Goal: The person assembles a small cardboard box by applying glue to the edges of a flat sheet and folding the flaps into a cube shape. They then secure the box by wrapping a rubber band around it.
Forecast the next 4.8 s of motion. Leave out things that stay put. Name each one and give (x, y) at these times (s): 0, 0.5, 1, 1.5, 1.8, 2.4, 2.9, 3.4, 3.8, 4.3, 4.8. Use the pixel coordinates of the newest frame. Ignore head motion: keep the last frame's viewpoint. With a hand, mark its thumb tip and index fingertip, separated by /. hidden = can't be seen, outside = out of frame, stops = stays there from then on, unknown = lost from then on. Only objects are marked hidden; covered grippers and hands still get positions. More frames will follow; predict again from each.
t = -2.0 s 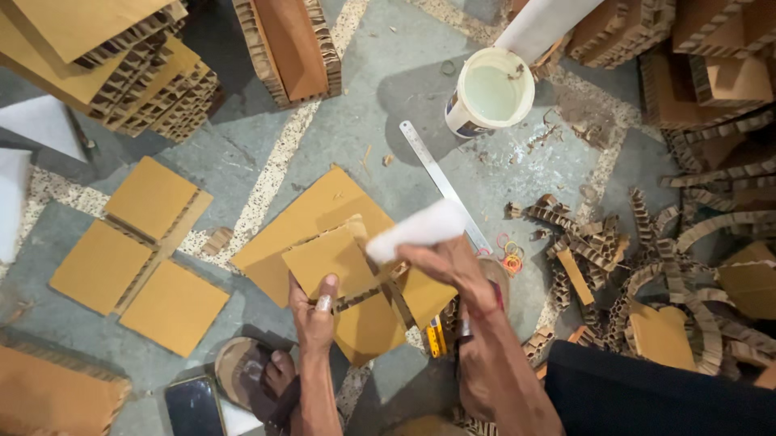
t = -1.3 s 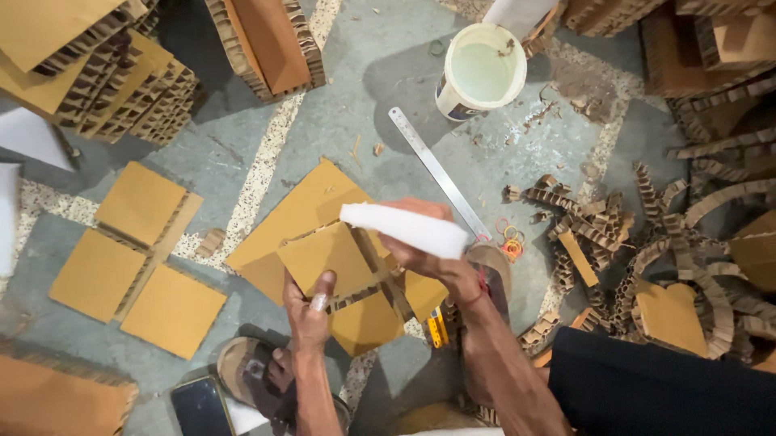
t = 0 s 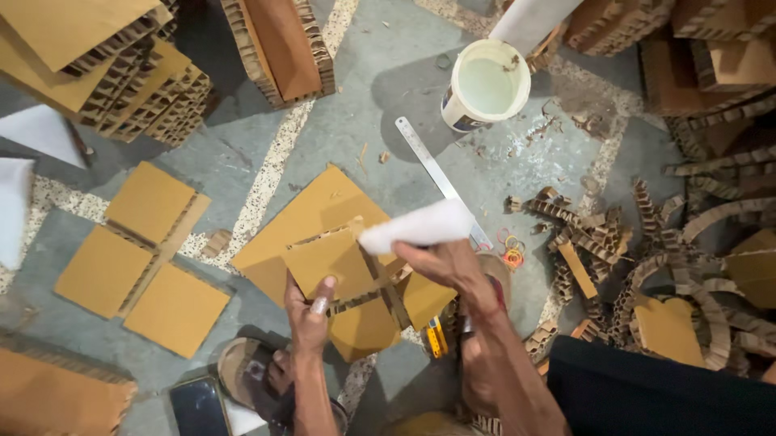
three-panel honeycomb cardboard box blank: (370, 283) (371, 282) (365, 277) (356, 272) (335, 250) (349, 233) (352, 230) (339, 236) (347, 235) (345, 236) (339, 238)
white foam glue applicator strip: (418, 226) (423, 217) (424, 245) (420, 251) (466, 221) (432, 202) (434, 212) (454, 238) (482, 201) (486, 229) (472, 245)
left hand: (330, 278)/(319, 257) (331, 277)/(319, 255) (328, 273)/(318, 255) (319, 268)/(306, 248) (291, 270)/(288, 250) (352, 261)/(351, 237) (350, 259)/(359, 234) (344, 260)/(352, 233) (345, 265)/(350, 232) (342, 264)/(349, 236) (341, 266)/(345, 238)
right hand: (397, 245)/(393, 233) (406, 239)/(404, 221) (406, 264)/(405, 248) (400, 271)/(399, 254) (424, 229)/(428, 226) (392, 220)/(398, 202) (413, 250)/(415, 237) (422, 248)/(423, 232) (427, 228)/(429, 214) (436, 250)/(439, 234) (426, 272)/(430, 253)

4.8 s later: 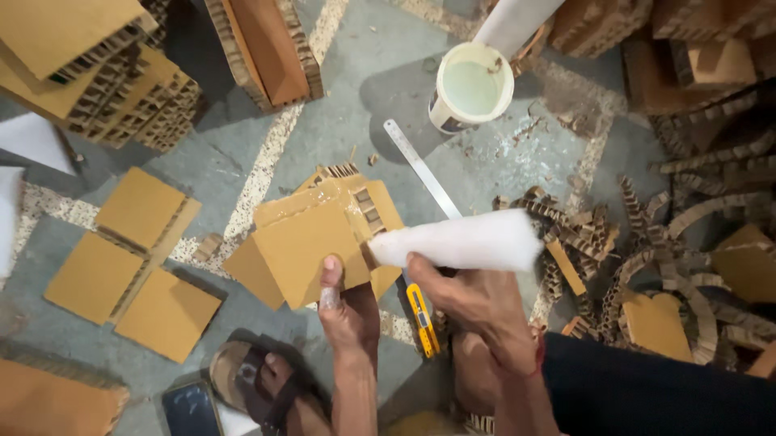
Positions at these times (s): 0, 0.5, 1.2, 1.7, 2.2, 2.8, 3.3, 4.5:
three-panel honeycomb cardboard box blank: (327, 237) (378, 218) (340, 228) (323, 214) (323, 214) (321, 219) (328, 211) (318, 201)
white foam glue applicator strip: (458, 242) (594, 226) (530, 177) (562, 48) (509, 48) (543, 34) (448, 117) (284, 235)
left hand: (329, 264)/(334, 237) (374, 251)/(361, 229) (266, 248)/(252, 239) (251, 183)/(216, 163) (301, 278)/(284, 290) (312, 273)/(304, 282) (321, 260)/(311, 268) (323, 258)/(313, 263)
right hand: (413, 269)/(418, 251) (533, 215)/(529, 208) (483, 181)/(494, 172) (522, 72)/(531, 60) (492, 72)/(499, 53) (527, 53)/(526, 56) (441, 134)/(441, 132) (284, 238)/(262, 234)

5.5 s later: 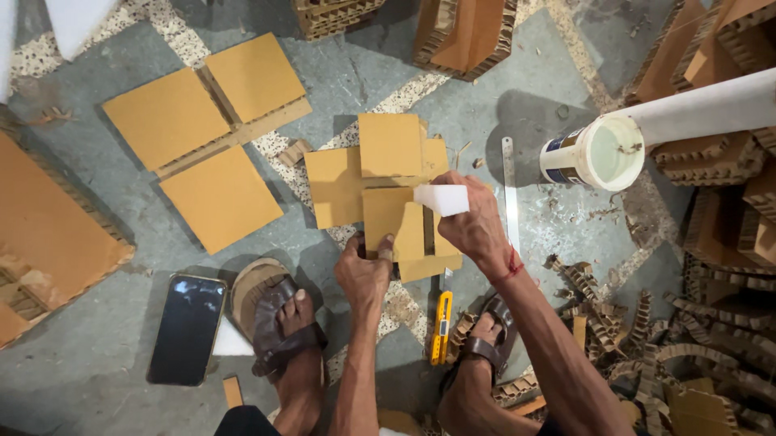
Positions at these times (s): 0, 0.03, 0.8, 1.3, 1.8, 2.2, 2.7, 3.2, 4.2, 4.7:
three-panel honeycomb cardboard box blank: (409, 194) (408, 194) (409, 194) (414, 199) (410, 206) (413, 191) (404, 187) (436, 193) (437, 203) (406, 191)
white foam glue applicator strip: (443, 199) (442, 199) (434, 206) (369, 187) (362, 153) (430, 142) (419, 197) (520, 184) (495, 197) (438, 202)
left hand: (387, 239)/(374, 239) (387, 239)/(374, 240) (388, 240)/(373, 240) (390, 238)/(373, 237) (389, 237)/(373, 236) (390, 237)/(375, 238) (387, 239)/(375, 241) (422, 245)/(409, 239) (423, 245)/(409, 238) (386, 241)/(371, 235)
right hand: (444, 205)/(432, 190) (440, 205)/(429, 190) (434, 209)/(437, 192) (379, 197)/(360, 177) (363, 180)/(359, 174) (410, 169)/(406, 160) (428, 203)/(417, 186) (480, 191)/(483, 174) (470, 197)/(472, 185) (422, 207)/(416, 190)

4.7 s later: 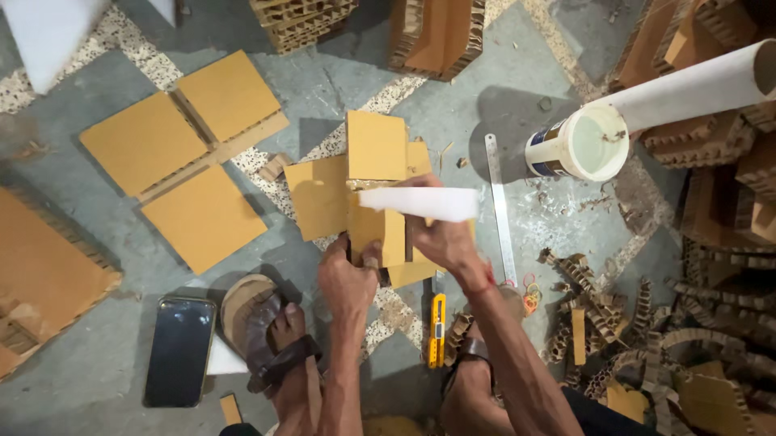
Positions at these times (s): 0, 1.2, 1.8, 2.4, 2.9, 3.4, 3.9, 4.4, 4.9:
white foam glue applicator strip: (421, 202) (453, 184) (456, 243) (460, 257) (451, 174) (450, 239) (458, 178) (464, 251) (457, 224)
left hand: (374, 245)/(359, 240) (378, 246)/(360, 256) (380, 248)/(359, 257) (378, 249)/(361, 254) (380, 247)/(360, 256) (381, 246)/(359, 255) (381, 247)/(359, 255) (380, 247)/(361, 252) (396, 246)/(383, 246)
right hand: (406, 209)/(398, 192) (428, 196)/(436, 197) (432, 254)/(443, 236) (434, 256)/(442, 247) (426, 184)/(434, 183) (428, 254)/(438, 242) (429, 191)/(438, 186) (441, 264)/(446, 248) (413, 228)/(413, 230)

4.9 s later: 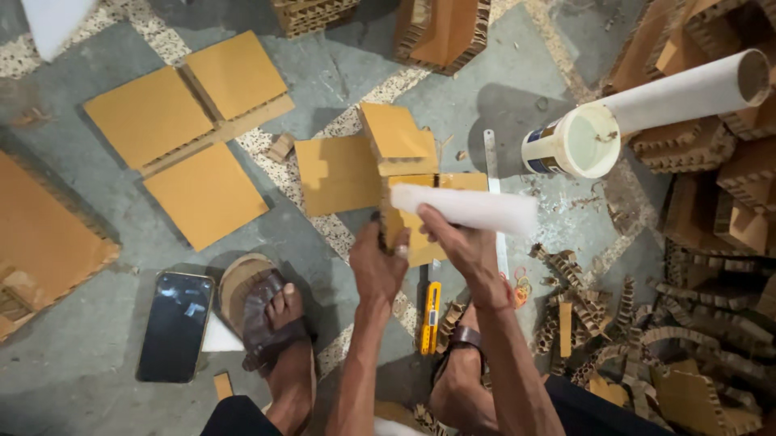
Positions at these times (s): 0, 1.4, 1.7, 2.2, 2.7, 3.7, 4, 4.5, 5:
three-panel honeycomb cardboard box blank: (412, 182) (431, 170) (407, 174) (432, 183) (423, 164) (429, 166) stops
white foam glue applicator strip: (466, 208) (368, 129) (492, 156) (529, 231) (500, 238) (479, 179) (479, 217) (484, 169) (497, 203)
left hand: (403, 229)/(390, 229) (400, 208)/(387, 200) (377, 221)/(373, 214) (389, 159)/(394, 132) (415, 252)/(425, 231) (423, 248)/(428, 230) (426, 247)/(429, 232) (419, 253)/(428, 234) (421, 251)/(430, 232)
right hand: (423, 210)/(422, 213) (358, 160)/(365, 169) (469, 165)/(462, 165) (493, 235)/(498, 229) (474, 236)/(477, 223) (455, 183)/(459, 173) (458, 227)/(472, 222) (459, 176)/(462, 166) (473, 222)/(479, 212)

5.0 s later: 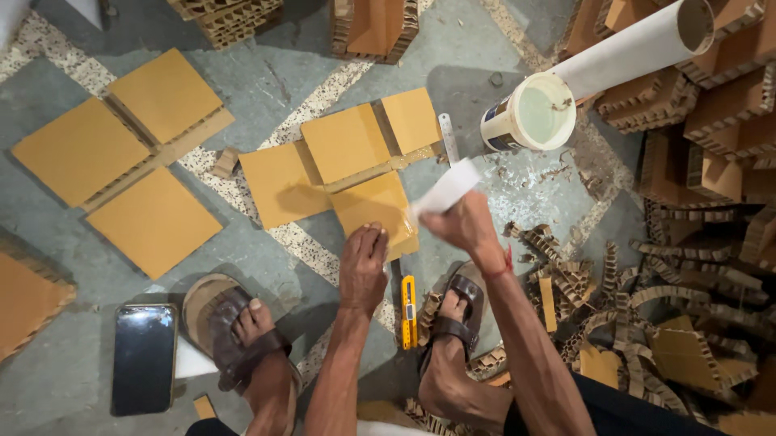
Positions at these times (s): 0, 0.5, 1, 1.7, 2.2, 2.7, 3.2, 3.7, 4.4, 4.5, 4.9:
white foam glue applicator strip: (445, 190) (436, 206) (438, 212) (422, 202) (447, 219) (446, 228) (461, 225) (531, 193) (522, 190) stops
right hand: (424, 214)/(429, 202) (425, 225)/(431, 217) (414, 220)/(419, 216) (405, 216)/(414, 210) (420, 227)/(422, 216) (418, 235)/(417, 222) (434, 239)/(434, 231) (541, 184)/(527, 178) (421, 248)/(421, 251) (446, 236)/(450, 237) (504, 201)/(519, 198)

